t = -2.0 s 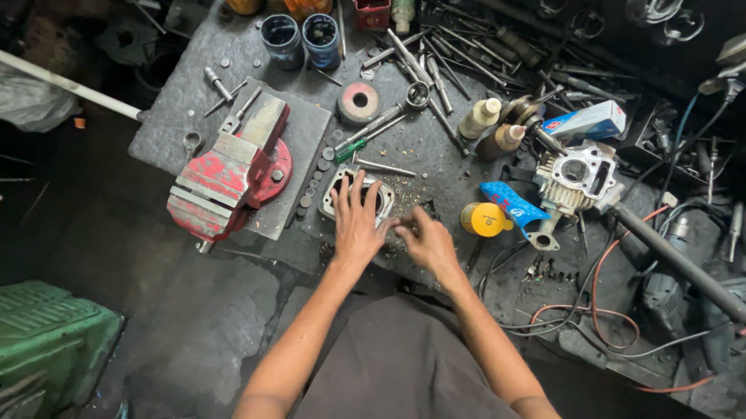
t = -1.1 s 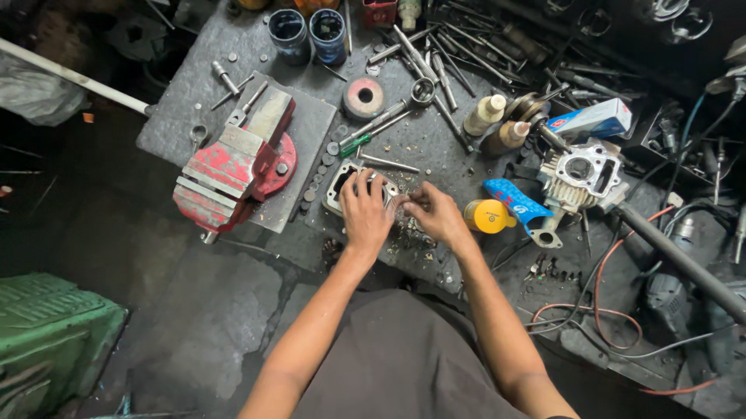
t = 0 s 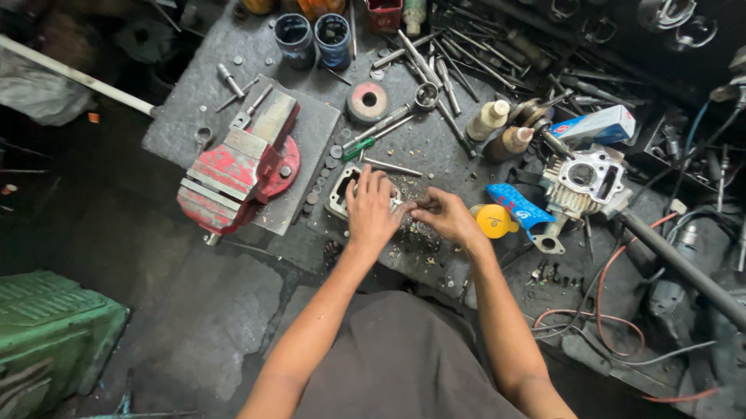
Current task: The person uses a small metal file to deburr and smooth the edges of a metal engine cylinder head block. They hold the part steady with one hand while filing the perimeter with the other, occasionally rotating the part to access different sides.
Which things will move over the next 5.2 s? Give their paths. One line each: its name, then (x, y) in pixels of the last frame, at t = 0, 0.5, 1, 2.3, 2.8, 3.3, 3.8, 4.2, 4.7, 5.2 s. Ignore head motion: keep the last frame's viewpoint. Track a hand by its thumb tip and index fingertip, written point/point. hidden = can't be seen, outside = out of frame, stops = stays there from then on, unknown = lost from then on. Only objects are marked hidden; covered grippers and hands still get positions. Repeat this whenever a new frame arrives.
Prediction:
small metal file: (416, 204) (419, 196) (427, 224) (419, 222) (419, 220) (419, 218) (418, 214) (418, 213) (418, 214) (417, 219)
left hand: (411, 203)/(390, 189) (413, 215)/(396, 179) (378, 231)/(385, 209) (407, 218)/(389, 180) (412, 212)/(393, 179) (414, 213)/(389, 179) (412, 210)/(391, 183) (412, 205)/(392, 183) (412, 208)/(395, 188) (411, 211)/(398, 191)
right hand: (414, 210)/(422, 204) (423, 203)/(432, 194) (428, 233)/(428, 225) (415, 229)/(423, 229) stops

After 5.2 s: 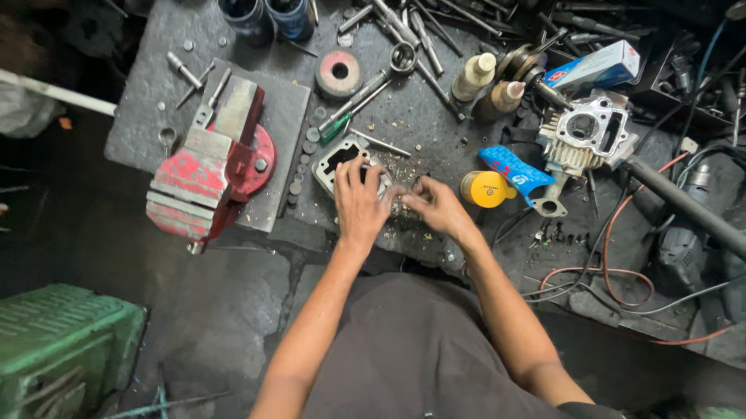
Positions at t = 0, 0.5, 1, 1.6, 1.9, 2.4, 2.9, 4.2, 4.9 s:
silver engine cylinder block: (352, 170) (351, 170) (348, 175) (348, 178) (347, 174) (348, 177) (348, 173) (363, 188) (357, 181)
small metal file: (407, 192) (404, 197) (403, 193) (403, 187) (397, 176) (399, 182) (401, 180) (426, 206) (392, 221)
left hand: (397, 187)/(380, 168) (395, 192)/(374, 159) (397, 189)/(377, 166) (395, 185)/(375, 169) (390, 180)/(374, 167) (392, 180)/(374, 168) (398, 179)/(376, 167) (348, 229)/(358, 208) (386, 224)/(354, 174)
right hand: (404, 198)/(416, 199) (401, 200)/(409, 202) (399, 194)/(409, 193) (398, 191)/(410, 191) (401, 188)/(408, 186) (400, 187)/(407, 184) (402, 187)/(408, 184) (421, 209)/(424, 204) (387, 229)/(390, 218)

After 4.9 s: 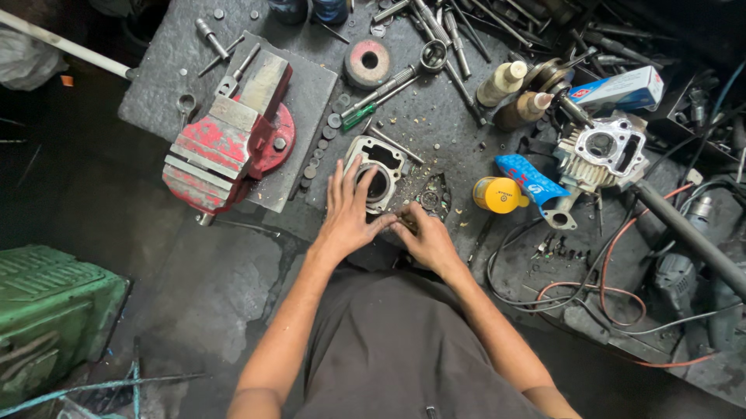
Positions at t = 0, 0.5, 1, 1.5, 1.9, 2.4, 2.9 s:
small metal file: (400, 218) (404, 217) (411, 199) (415, 181) (410, 179) (409, 182) (416, 177)
left hand: (394, 220)/(371, 165) (402, 215)/(372, 163) (406, 199)/(389, 159) (401, 181)/(382, 168) (402, 181)/(378, 167) (403, 184)/(371, 136) (405, 177)/(386, 140)
right hand: (394, 225)/(399, 215) (400, 221)/(409, 210) (405, 212)/(414, 202) (408, 193)/(417, 184) stops

